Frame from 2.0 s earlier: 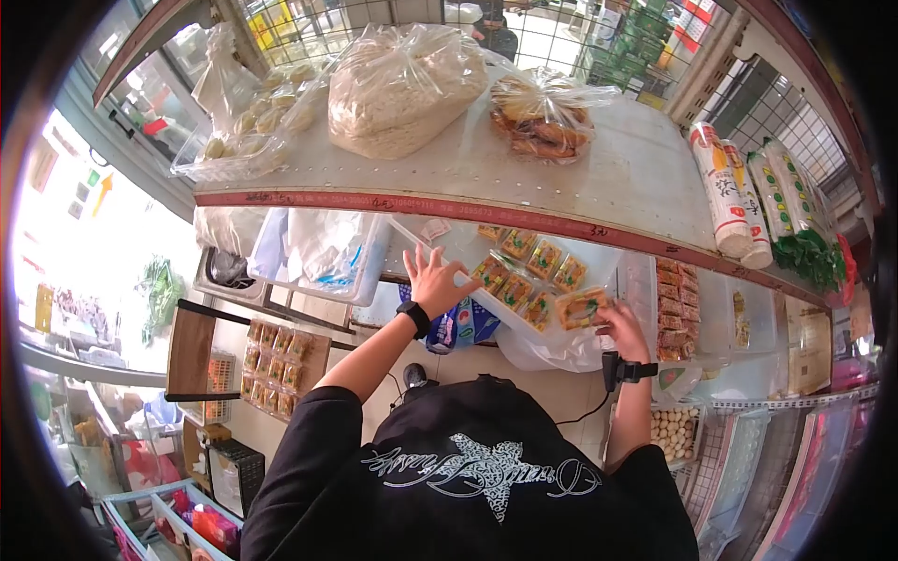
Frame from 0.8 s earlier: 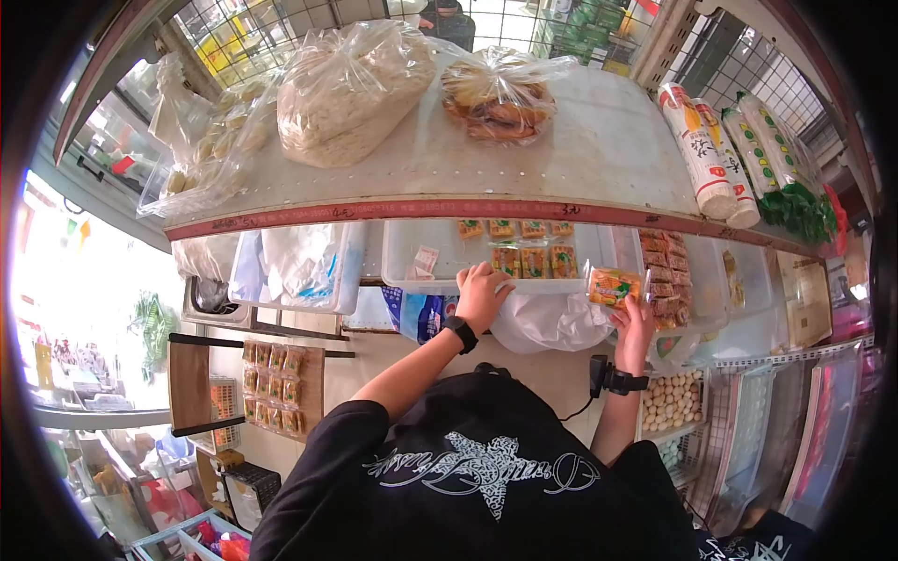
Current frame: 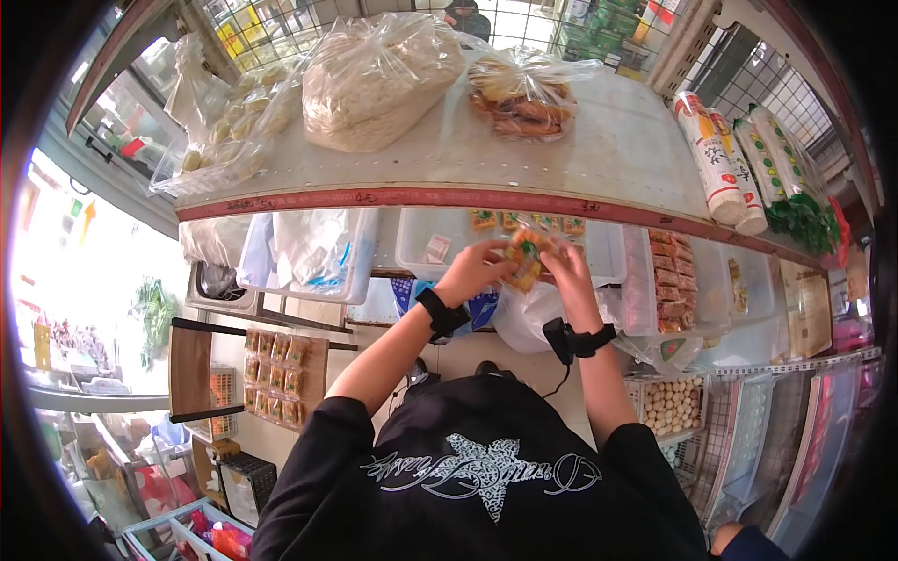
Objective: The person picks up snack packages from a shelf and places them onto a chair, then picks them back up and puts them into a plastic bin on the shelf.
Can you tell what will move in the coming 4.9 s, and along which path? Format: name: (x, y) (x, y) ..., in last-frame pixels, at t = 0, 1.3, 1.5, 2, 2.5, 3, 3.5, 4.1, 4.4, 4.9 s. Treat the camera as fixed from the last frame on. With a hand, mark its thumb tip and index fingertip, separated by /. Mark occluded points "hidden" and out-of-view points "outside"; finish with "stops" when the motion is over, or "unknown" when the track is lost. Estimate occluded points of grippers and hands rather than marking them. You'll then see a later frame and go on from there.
orange snack packet: (525, 258) (481, 253) stops
orange snack packet: (293, 381) (293, 381) (293, 381) (293, 381) (293, 381) (293, 381) (291, 383) (292, 378) (312, 352) (421, 288)
left hand: (512, 264)/(507, 248) (465, 246)/(471, 236) (429, 310)/(434, 286) (352, 393)/(345, 377) (272, 405)/(269, 397) (277, 392)/(277, 392) (283, 384)/(278, 381) (283, 392)/(273, 387) (306, 374)/(289, 361) (405, 315)/(392, 284)
right hand: (546, 252)/(545, 240) (522, 259)/(518, 259) (539, 302)/(529, 297) (433, 355)/(427, 353) (298, 382)/(299, 381) (293, 376)/(300, 378) (289, 384)/(288, 386) (297, 384)/(296, 373) (327, 363)/(317, 344) (441, 314)/(438, 285)

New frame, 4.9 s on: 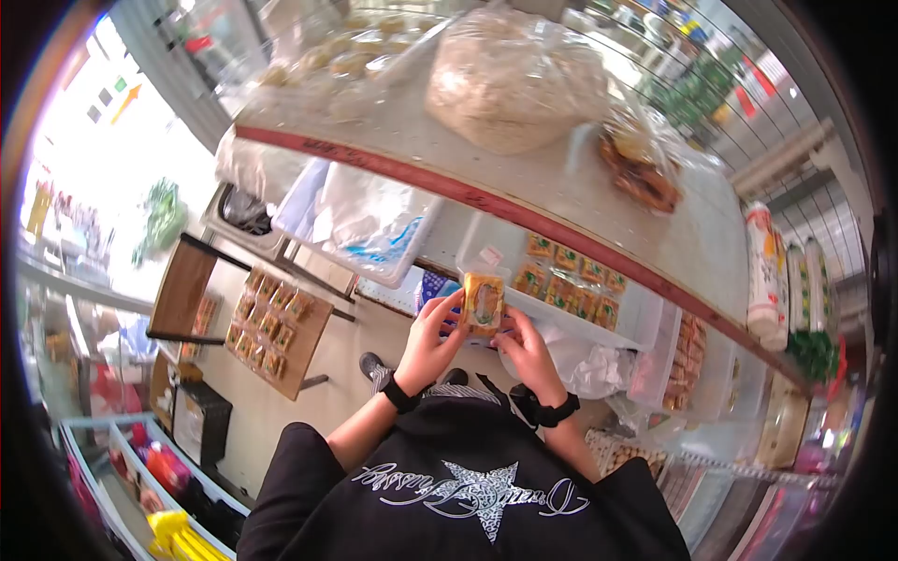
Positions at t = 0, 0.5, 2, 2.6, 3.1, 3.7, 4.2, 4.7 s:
orange snack packet: (483, 303) (537, 255) (501, 224) stops
orange snack packet: (269, 328) (269, 328) (269, 328) (269, 328) (269, 328) (270, 326) (240, 318) (275, 283)
left hand: (462, 327)/(460, 292) (523, 251)/(526, 248) (317, 352)/(319, 333) (257, 351)/(261, 341) (251, 332)/(255, 333) (259, 329)/(256, 324) (228, 323)/(220, 320) (262, 315)/(242, 287)
right hand: (495, 336)/(499, 306) (543, 262)/(542, 265) (422, 356)/(405, 341) (292, 328)/(291, 328) (268, 330)/(272, 334) (268, 326)/(269, 328) (241, 319)/(244, 311) (282, 303)/(279, 270)

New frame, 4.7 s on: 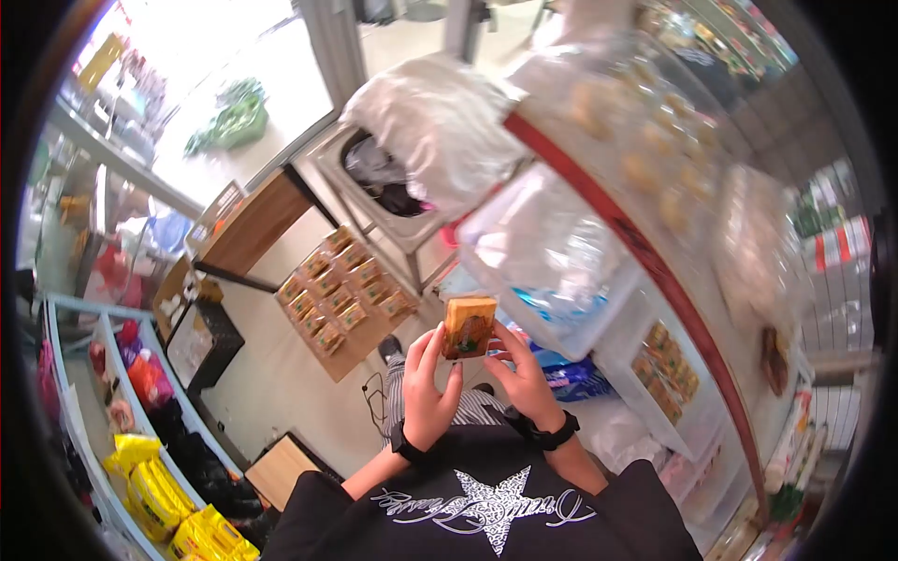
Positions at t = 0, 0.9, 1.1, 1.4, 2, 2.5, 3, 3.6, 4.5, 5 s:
orange snack packet: (469, 327) (661, 373) (654, 362) (641, 364) stops
orange snack packet: (393, 304) (393, 304) (393, 304) (393, 304) (393, 304) (393, 304) (393, 304) (397, 305) (406, 326) (489, 291)
left hand: (455, 368)/(440, 327) (659, 378)/(656, 366) (654, 362)/(642, 359) (644, 360)/(636, 353) (564, 393)/(571, 375) (493, 392)/(496, 367) (361, 337)/(358, 327) (382, 303)/(379, 294) (392, 333)/(379, 315) (469, 329)/(467, 283)
right hand: (484, 362)/(489, 320) (666, 385)/(659, 389) (661, 369)/(653, 378) (659, 371)/(652, 383) (654, 438)/(649, 429) (571, 407)/(565, 391) (409, 336)/(404, 328) (400, 313)/(402, 315) (404, 330)/(410, 311) (491, 332)/(513, 288)

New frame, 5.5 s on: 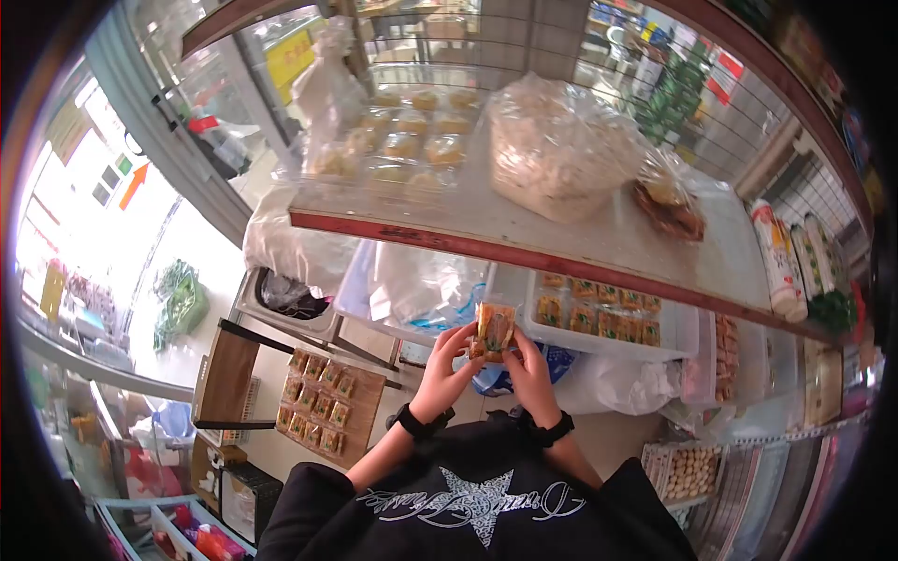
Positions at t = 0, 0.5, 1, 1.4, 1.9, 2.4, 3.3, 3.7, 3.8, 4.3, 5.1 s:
orange snack packet: (492, 331) (559, 330) (563, 289) hidden hidden hidden hidden hidden hidden hidden hidden
orange snack packet: (338, 414) (338, 414) (338, 414) (338, 414) (338, 414) (338, 414) (339, 413) (341, 414) (343, 413) (328, 391) (432, 345)
left hand: (478, 361)/(473, 324) (548, 349)/(550, 325) (568, 266)/(571, 258) (492, 320)/(500, 311) (366, 387)/(372, 375) (323, 431)/(326, 424) (333, 416)/(325, 409) (335, 417)/(327, 411) (336, 417)/(327, 411) (311, 401)/(305, 394) (407, 361)/(400, 341)
right hand: (503, 353)/(510, 325) (572, 350)/(578, 334) (573, 268)/(576, 258) (580, 312)/(572, 301) (464, 365)/(453, 357) (346, 406)/(343, 408) (341, 416)/(341, 419) (340, 414)/(339, 414) (342, 414)/(341, 415) (331, 394)/(333, 385) (436, 366)/(444, 342)

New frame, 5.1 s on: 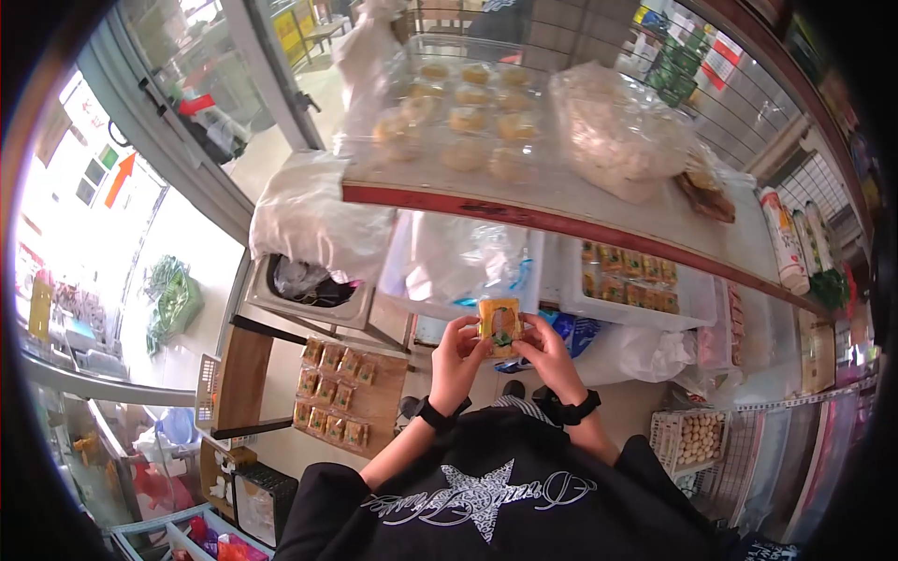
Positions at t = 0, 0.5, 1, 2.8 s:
orange snack packet: (500, 324) (601, 296) (595, 299) (593, 284)
left hand: (485, 342)/(475, 322) (588, 305)/(583, 295) (586, 309)/(581, 303) (589, 281)/(588, 278)
right hand: (512, 344)/(515, 319) (635, 281)/(638, 273) (596, 246)/(596, 246) (604, 279)/(601, 280)

